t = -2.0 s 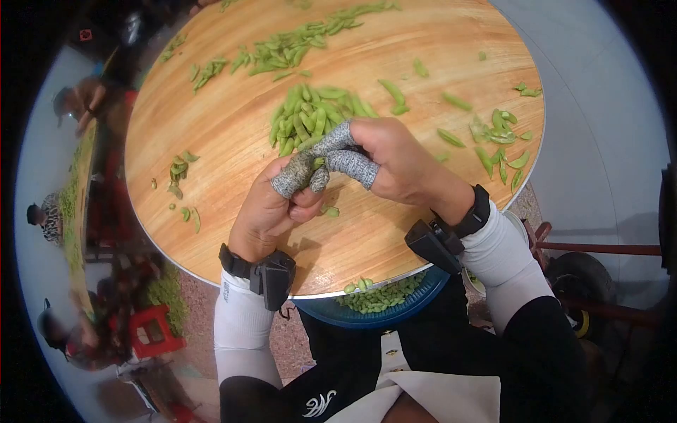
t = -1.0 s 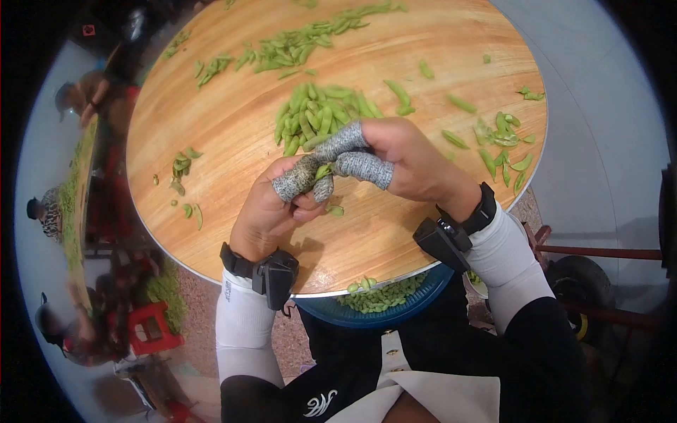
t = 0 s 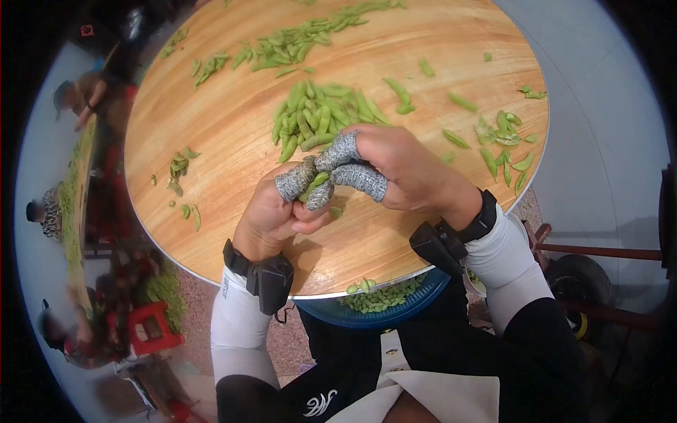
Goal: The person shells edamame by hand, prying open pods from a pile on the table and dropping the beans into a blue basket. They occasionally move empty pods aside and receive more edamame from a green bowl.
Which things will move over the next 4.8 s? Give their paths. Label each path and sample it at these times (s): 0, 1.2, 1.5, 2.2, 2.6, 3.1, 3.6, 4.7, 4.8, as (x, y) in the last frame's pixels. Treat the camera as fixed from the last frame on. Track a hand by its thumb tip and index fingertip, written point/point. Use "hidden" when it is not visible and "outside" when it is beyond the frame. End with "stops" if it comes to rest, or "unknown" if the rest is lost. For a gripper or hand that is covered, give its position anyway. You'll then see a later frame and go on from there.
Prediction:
green edamame pod: (315, 185) (326, 145) (327, 147) (320, 142) (325, 152) (326, 157) (328, 160) (329, 138) (328, 138)
left hand: (302, 162)/(314, 188) (327, 162)/(330, 153) (323, 158)/(331, 158) (308, 145)/(319, 155) (309, 151)/(324, 165) (309, 155)/(328, 161) (314, 159)/(333, 157) (323, 157)/(333, 151) (328, 159)/(331, 146)
right hand: (344, 183)/(334, 162) (339, 143)/(338, 150) (337, 151)/(336, 152) (338, 150)/(338, 148) (338, 153)/(331, 147) (340, 156)/(332, 153) (340, 157)/(336, 157) (348, 137)/(343, 138) (347, 137)/(342, 141)

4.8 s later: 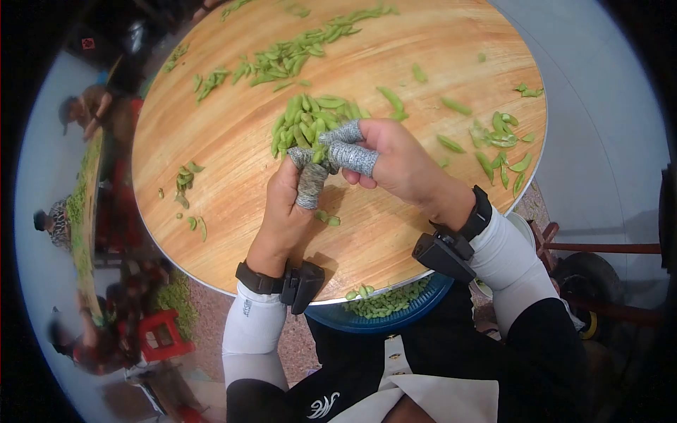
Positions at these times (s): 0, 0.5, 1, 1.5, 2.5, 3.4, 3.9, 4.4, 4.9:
green edamame pod: (318, 152) (315, 157) (315, 161) (313, 165) (321, 165) (312, 192) (308, 174) (309, 179) (318, 180)
left hand: (320, 172)/(323, 159) (321, 172)/(315, 157) (324, 176)/(321, 159) (322, 174)/(313, 161) (320, 168)/(313, 148) (314, 192)/(314, 186) (298, 199)/(299, 188) (316, 195)/(312, 180) (310, 189)/(308, 178)
right hand: (335, 151)/(331, 155) (328, 157)/(324, 158) (332, 158)/(329, 158) (336, 170)/(341, 161) (331, 166)/(322, 155) (322, 193)/(313, 184) (322, 175)/(314, 163) (320, 184)/(314, 171) (321, 164)/(313, 161)

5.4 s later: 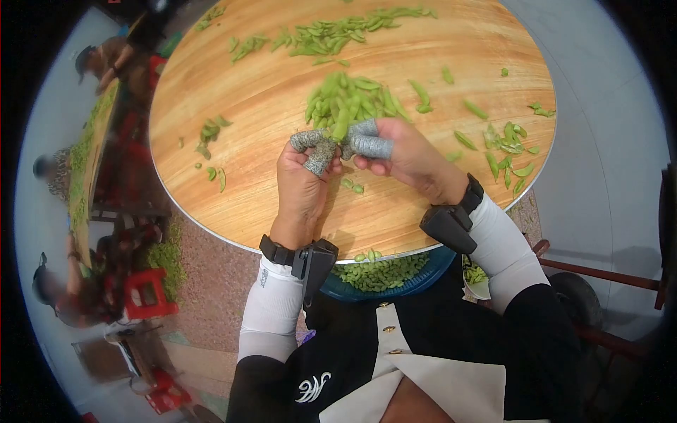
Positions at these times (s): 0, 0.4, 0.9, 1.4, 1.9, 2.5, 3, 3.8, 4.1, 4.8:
green edamame pod: (341, 127) (345, 129) (342, 128) (347, 131) (350, 129) (347, 135) (355, 130) (511, 124) hidden hidden
left hand: (327, 144)/(321, 134) (338, 148)/(331, 137) (336, 149)/(332, 138) (342, 151)/(336, 142) (349, 149)/(351, 130) (329, 136)/(342, 133) (344, 151)/(347, 145) (399, 268)/(406, 257) (398, 243)/(407, 223) (385, 111)/(382, 97)
right hand: (356, 142)/(348, 141) (355, 143)/(352, 147) (357, 142)/(355, 149) (356, 143)/(355, 148) (355, 144)/(355, 149) (353, 151)/(351, 154) (369, 128)/(364, 135) (520, 132)/(517, 126) (488, 143)/(490, 131) (491, 108)/(489, 104)

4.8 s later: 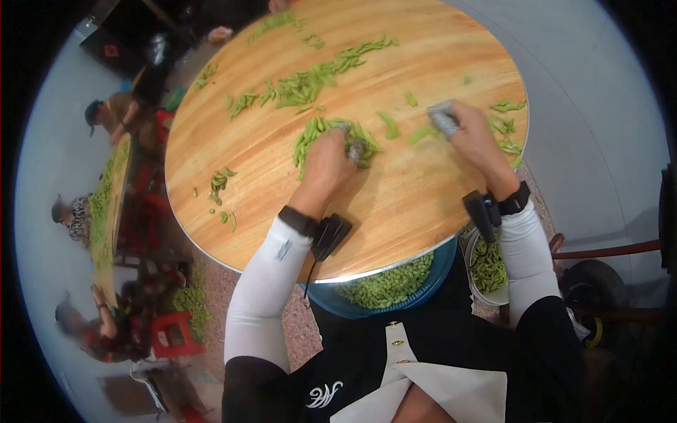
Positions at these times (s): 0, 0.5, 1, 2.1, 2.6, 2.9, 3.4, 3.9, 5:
curved empty edamame pod: (388, 122) (388, 122) (382, 114) (376, 176) hidden hidden hidden hidden hidden
left hand: (350, 145)/(346, 134) (346, 152)/(345, 144) (333, 157)/(329, 138) (332, 153)/(330, 140) (331, 154)/(331, 142) (329, 154)/(330, 141) (336, 151)/(336, 141) (331, 154)/(330, 143) (328, 152)/(317, 136)
right hand: (440, 119)/(438, 116) (397, 108)/(395, 102) (392, 115)/(387, 111) (387, 177)/(389, 169) (390, 135)/(392, 128) (441, 106)/(444, 106) (527, 135)/(526, 124) (488, 95)/(488, 95) (340, 149)/(334, 146)

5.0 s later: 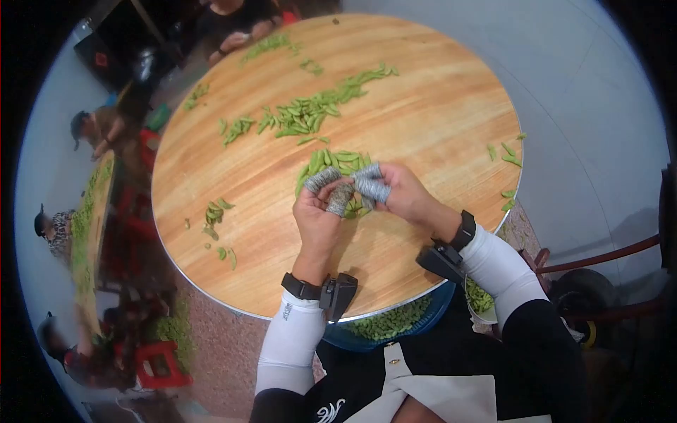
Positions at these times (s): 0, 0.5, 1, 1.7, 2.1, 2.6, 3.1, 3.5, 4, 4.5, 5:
dark blemished edamame pod: hidden (366, 195) (357, 184) (362, 189) (432, 174) (442, 178) (448, 175) (453, 172) (459, 168) stops
left hand: (347, 190)/(335, 173) (361, 200)/(366, 196) (358, 197)/(353, 184) (366, 201)/(358, 189) (332, 192)/(324, 180) (320, 193)/(316, 184) (317, 198)/(315, 191) (315, 194)/(314, 182) (310, 188)/(306, 180) (270, 344)/(253, 320) outside
right hand: (361, 187)/(353, 183) (376, 170)/(371, 166) (372, 183)/(367, 187) (373, 183)/(374, 188) (439, 169)/(441, 169) (450, 173)/(444, 167) (250, 113)/(252, 116) (225, 115)/(229, 107) (421, 138)/(424, 136) (376, 147)/(375, 148) (372, 151)/(371, 150)

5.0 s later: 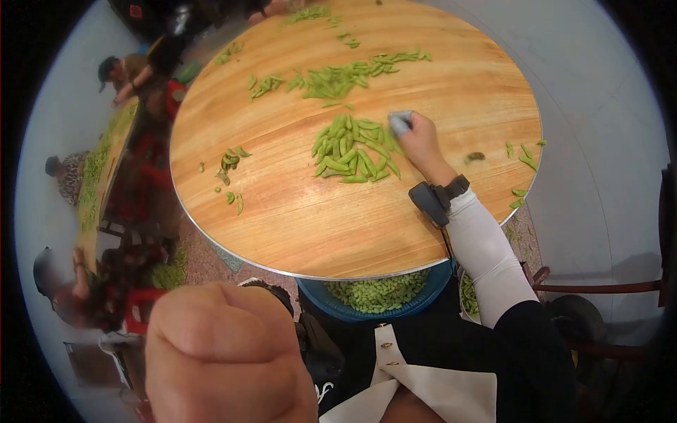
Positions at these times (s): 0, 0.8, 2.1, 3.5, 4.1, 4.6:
left hand: outside (343, 118)/(342, 111) (363, 148)/(371, 155) (361, 166)/(355, 150) (362, 172)/(356, 159) (354, 143)/(366, 155)
right hand: (393, 122)/(392, 121) (396, 119)/(394, 115) (378, 135)/(367, 130) (373, 144)/(370, 149) stops

